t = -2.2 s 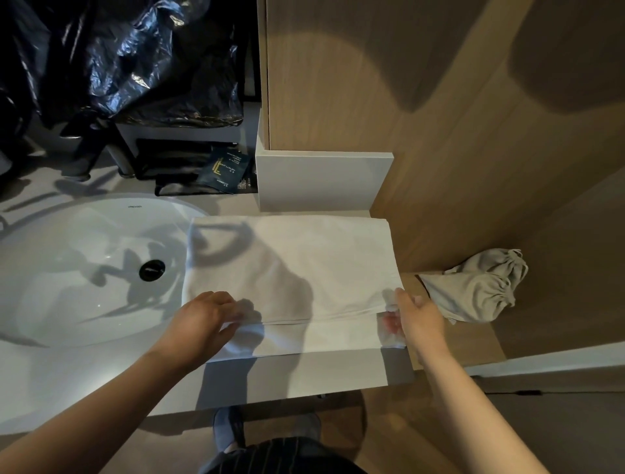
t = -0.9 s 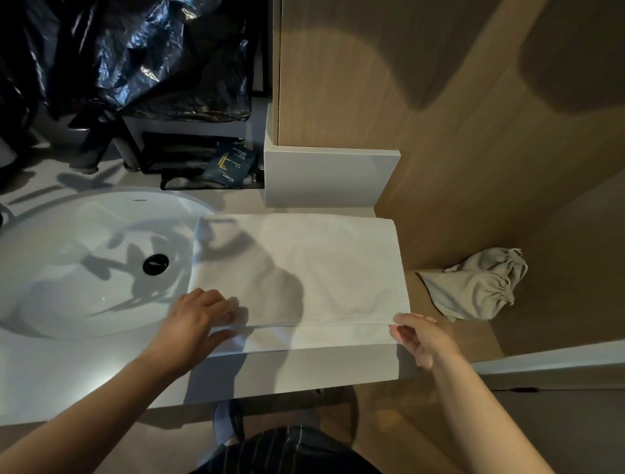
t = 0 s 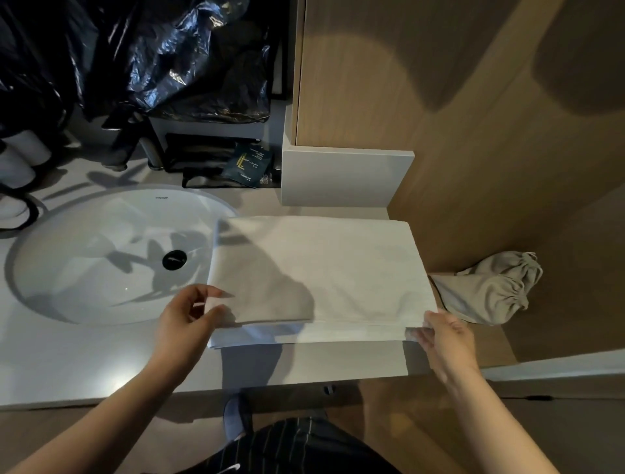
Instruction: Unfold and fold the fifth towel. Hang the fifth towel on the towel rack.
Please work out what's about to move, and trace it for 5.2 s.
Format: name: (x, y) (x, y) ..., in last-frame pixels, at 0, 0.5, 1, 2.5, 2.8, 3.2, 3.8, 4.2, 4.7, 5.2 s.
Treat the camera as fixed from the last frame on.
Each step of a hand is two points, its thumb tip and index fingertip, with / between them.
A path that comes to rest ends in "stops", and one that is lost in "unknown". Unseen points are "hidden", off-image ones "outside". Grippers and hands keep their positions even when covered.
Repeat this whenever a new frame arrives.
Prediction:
white folded towel: (318, 279) (317, 282) (313, 281) (309, 293) (306, 296) (304, 294) (378, 155) outside hidden hidden
left hand: (224, 310)/(228, 297) (216, 328)/(221, 315) (259, 322)/(261, 295) (366, 244)/(364, 223) (364, 249)/(346, 225) (360, 229)/(340, 225) (340, 37)/(329, 49) unknown
right hand: (423, 315)/(419, 310) (416, 329)/(409, 325) (379, 304)/(377, 279) (401, 318)/(415, 316) (402, 325)/(408, 330) (388, 313)/(391, 311) (539, 98)/(519, 118) unknown

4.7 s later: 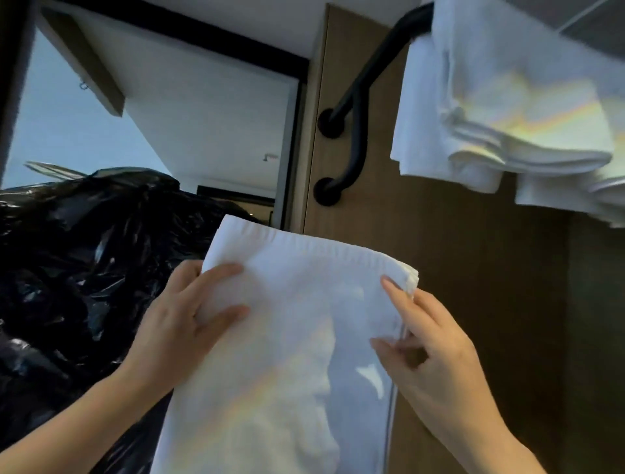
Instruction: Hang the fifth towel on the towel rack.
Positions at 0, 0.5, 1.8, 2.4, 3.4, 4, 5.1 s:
white folded towel: (285, 391) (254, 309) (360, 165) (361, 184) (361, 180) (348, 169) (363, 161)
left hand: (244, 315)/(241, 269) (236, 267)/(210, 184) (336, 107)/(299, 66) (324, 87)/(333, 99) (311, 147)/(316, 166) (294, 114)/(299, 134) (310, 125)/(318, 152)
right hand: (366, 347)/(377, 277) (313, 254)/(313, 136) (377, 17)/outside (357, 63)/(394, 37) (361, 40)/(406, 21) (350, 50)/(381, 48) (357, 34)/(388, 42)

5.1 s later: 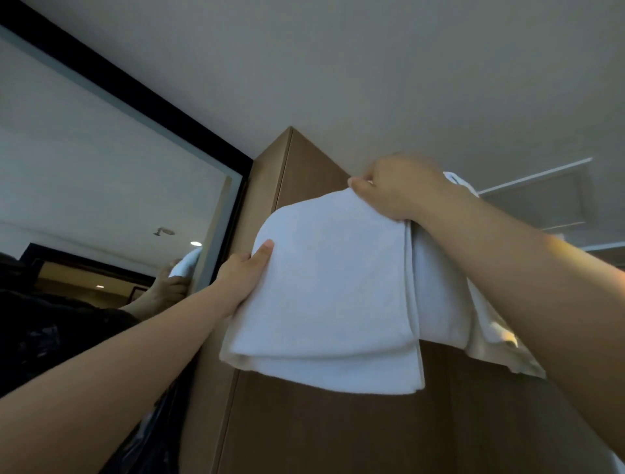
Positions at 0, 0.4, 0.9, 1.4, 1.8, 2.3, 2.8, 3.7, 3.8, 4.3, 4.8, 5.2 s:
white folded towel: (330, 291) (331, 289) (334, 289) (324, 291) (317, 291) (324, 270) (315, 270) (325, 274) (325, 274) (325, 275) (337, 256) (349, 245)
left hand: (270, 237)/(268, 265) (268, 285)/(266, 308) (252, 336)/(259, 351) (256, 341)/(274, 343) (296, 353)/(297, 336) (298, 305)/(294, 294) (278, 308)/(284, 295) (269, 327)/(222, 299) (264, 329)/(226, 303) (269, 329)/(229, 306) (376, 360)/(366, 275) (337, 312)/(330, 311)
right hand: (352, 175)/(371, 189) (367, 200)/(381, 175) (409, 310)/(436, 311) (378, 350)/(381, 327) (349, 253)/(358, 185) (347, 187)/(357, 183) (369, 171)/(367, 165) (423, 265)/(425, 281) (418, 262)/(425, 281) (394, 252)/(390, 265) (402, 260)/(401, 267) (409, 271)/(408, 280)

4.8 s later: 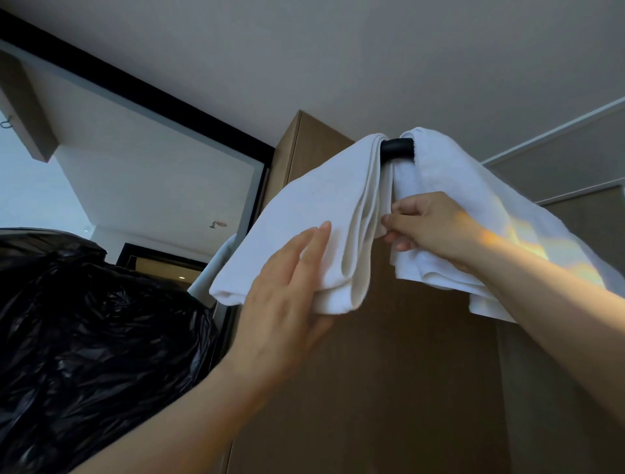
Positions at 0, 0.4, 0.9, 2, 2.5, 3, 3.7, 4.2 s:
white folded towel: (311, 217) (317, 205) (331, 196) (362, 191) (350, 196) (340, 203) (332, 214) (326, 215)
left hand: (342, 302)/(323, 228) (298, 260)/(293, 260) (325, 246)/(308, 253) (367, 190)/(339, 199) (369, 233)/(339, 240) (355, 279)/(334, 235) (269, 264)/(278, 257) (308, 250)/(315, 238)
right hand: (383, 218)/(383, 225) (387, 228)/(388, 237) (393, 246)/(396, 262) (380, 274)/(392, 288) (391, 255)/(396, 269) (380, 198)/(389, 227) (361, 235)/(376, 253) (361, 229)/(388, 251)

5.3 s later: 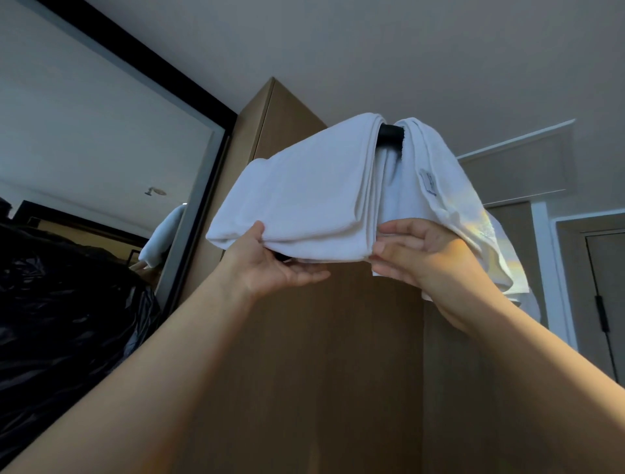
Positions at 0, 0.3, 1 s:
left hand: (271, 218)/(299, 243) (310, 223)/(324, 266) (304, 231)/(324, 223)
right hand: (376, 243)/(377, 230) (376, 253)/(371, 238) (361, 249)/(366, 252)

